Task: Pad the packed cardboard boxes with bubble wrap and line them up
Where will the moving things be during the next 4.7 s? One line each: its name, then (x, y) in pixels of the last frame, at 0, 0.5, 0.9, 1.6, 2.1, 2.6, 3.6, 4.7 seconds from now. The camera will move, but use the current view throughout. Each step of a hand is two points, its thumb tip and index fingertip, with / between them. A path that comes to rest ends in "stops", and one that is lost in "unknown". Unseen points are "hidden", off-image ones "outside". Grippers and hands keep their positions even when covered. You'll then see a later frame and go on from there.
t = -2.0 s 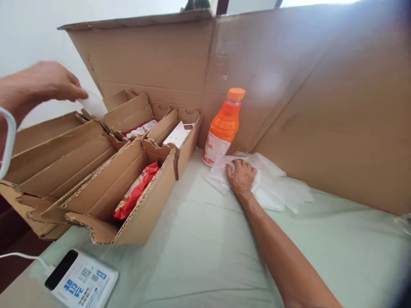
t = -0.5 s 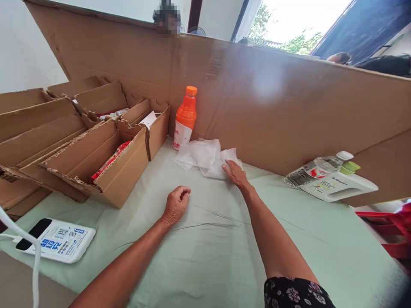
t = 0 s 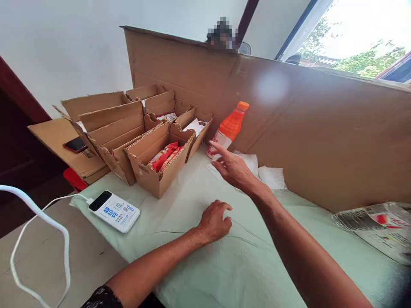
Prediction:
cardboard box with red snack packs: (161, 159) (190, 187) (214, 223) (246, 210) (251, 188) stops
long bubble wrap strip: (272, 178) (272, 178) (272, 178) (272, 178) (287, 181) (304, 184) (315, 292) (272, 297)
left hand: (226, 218)/(232, 211) (168, 256)/(177, 254) (165, 244)/(159, 221) (213, 219)/(210, 209) (222, 199)/(215, 194) (220, 198)/(215, 195) (217, 195)/(212, 186) (265, 282)/(257, 274)
right hand: (216, 162)/(210, 143) (215, 197)/(209, 199) (293, 298)/(296, 277) (259, 250)/(262, 248) (291, 216)/(281, 208) (309, 191)/(300, 195) (278, 226)/(276, 216) outside/(299, 304)

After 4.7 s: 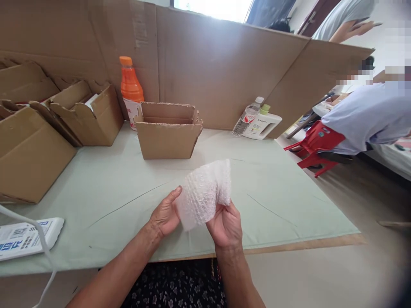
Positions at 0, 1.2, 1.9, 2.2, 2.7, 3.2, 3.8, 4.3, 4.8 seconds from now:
long bubble wrap strip: (203, 194) (159, 233) (167, 199) (166, 201) (165, 202) (164, 202) (162, 198) (161, 208) (171, 222)
left hand: (183, 186)/(188, 187) (136, 266)/(140, 259) (140, 251)/(156, 229) (145, 240)/(156, 234) (152, 226)/(156, 213) (146, 231)/(154, 223) (151, 224)/(154, 209) (148, 223)/(142, 206) (167, 227)/(161, 200)
right hand: (221, 187)/(205, 184) (180, 176)/(176, 163) (176, 217)/(176, 202) (164, 245)/(161, 230) (167, 244)/(163, 231) (169, 228)/(164, 221) (168, 220)/(162, 212) (168, 224)/(163, 214) (179, 232)/(176, 218)

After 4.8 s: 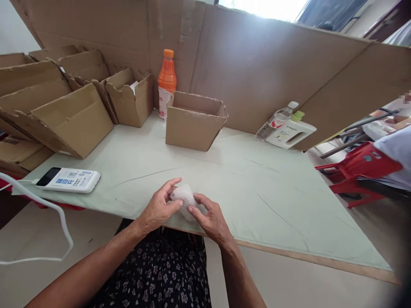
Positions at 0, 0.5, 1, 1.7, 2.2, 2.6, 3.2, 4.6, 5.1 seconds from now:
cardboard box with red snack packs: (194, 122) (197, 123) (195, 154) (197, 153) (240, 155) (249, 175) (243, 177) (293, 153) (284, 137)
long bubble wrap strip: (184, 198) (215, 199) (220, 134) (201, 150) (201, 150) (201, 150) (201, 150) hidden hidden
left hand: (182, 198)/(179, 177) (186, 120)/(191, 119) (178, 158)/(186, 160) (157, 168)/(150, 150) (198, 172)/(195, 157) (205, 176)/(206, 165) (213, 143)/(209, 144) (234, 173)/(230, 160) (225, 189)/(234, 185)
right hand: (190, 206)/(188, 195) (220, 200)/(217, 198) (229, 138)/(229, 137) (243, 169)/(244, 162) (242, 182)/(248, 179) (250, 215)/(257, 208) (202, 235)/(210, 212) (279, 200)/(311, 194) unknown

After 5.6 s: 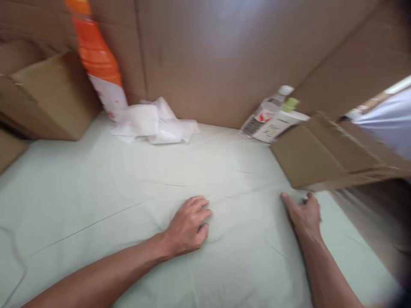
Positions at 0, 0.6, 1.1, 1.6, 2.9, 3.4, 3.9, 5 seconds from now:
cardboard box with white package: (48, 94) (2, 84) outside (5, 191) (155, 182) (135, 180) (134, 161) (51, 183)
narrow bubble wrap sheet: hidden hidden hidden hidden (134, 113) (230, 205) stops
left hand: (205, 224)/(215, 217) (57, 100)/(24, 57) outside (13, 234)/outside (106, 216)/(99, 201) (102, 216)/(94, 201) (111, 189)/(106, 181) (62, 219)/(48, 209)
right hand: (285, 188)/(309, 185) (188, 225)/(182, 203) (190, 223)/(185, 204) (115, 201)/(119, 165) (149, 115)/(150, 109) (241, 168)/(247, 165) (170, 182)/(174, 171) (140, 216)/(137, 182)

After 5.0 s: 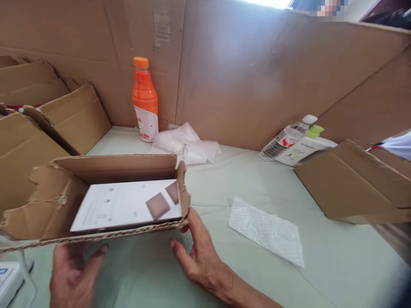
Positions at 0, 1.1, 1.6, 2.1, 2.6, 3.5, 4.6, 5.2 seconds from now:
cardboard box with white package: (109, 204) (96, 198) (94, 196) (167, 166) (181, 147) (178, 149) stops
square bubble wrap sheet: hidden (227, 151) (238, 211) (238, 211) (238, 211) (197, 244) (188, 240) (188, 240)
left hand: (102, 238)/(88, 226) (101, 232)/(82, 228) (97, 234)/(81, 222) (143, 193)/(134, 176) (156, 168)/(151, 159) (192, 244)/(190, 230) (158, 237)/(167, 230) (160, 257)/(169, 251)
right hand: (175, 242)/(175, 206) (256, 150)/(251, 149) (222, 240)/(215, 226) (189, 192)/(192, 182) (201, 178)/(203, 168) (196, 239)/(191, 239) (218, 259)/(213, 245) (209, 251)/(215, 254)

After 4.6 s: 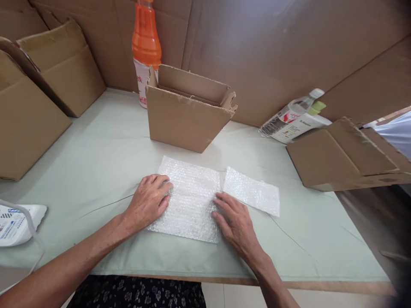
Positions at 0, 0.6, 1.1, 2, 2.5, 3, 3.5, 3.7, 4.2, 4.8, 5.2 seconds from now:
narrow bubble wrap sheet: (252, 192) (252, 192) (252, 192) (252, 192) (244, 185) (190, 168) (187, 172) (185, 176) (183, 184) (181, 181) (181, 179)
square bubble wrap sheet: (188, 199) (188, 199) (174, 195) (174, 195) (178, 213) (180, 228) (180, 245) (179, 253) (174, 250) (177, 219) (179, 217)
left hand: (164, 193)/(172, 188) (167, 207)/(174, 203) (157, 203)/(166, 189) (159, 207)/(168, 200) (160, 231)/(173, 221) (161, 231)/(174, 221) (158, 247)/(173, 237) (155, 256)/(172, 246) (162, 231)/(177, 224) (159, 220)/(169, 199) (162, 215)/(166, 193)
right hand: (215, 210)/(212, 201) (208, 204)/(212, 207) (182, 196)/(185, 173) (214, 190)/(210, 184) (235, 177)/(230, 174) (194, 199)/(182, 203) (192, 218)/(182, 227) (190, 225)/(179, 232) (207, 271)/(178, 252) (195, 221)/(194, 225) (188, 235)/(188, 219)

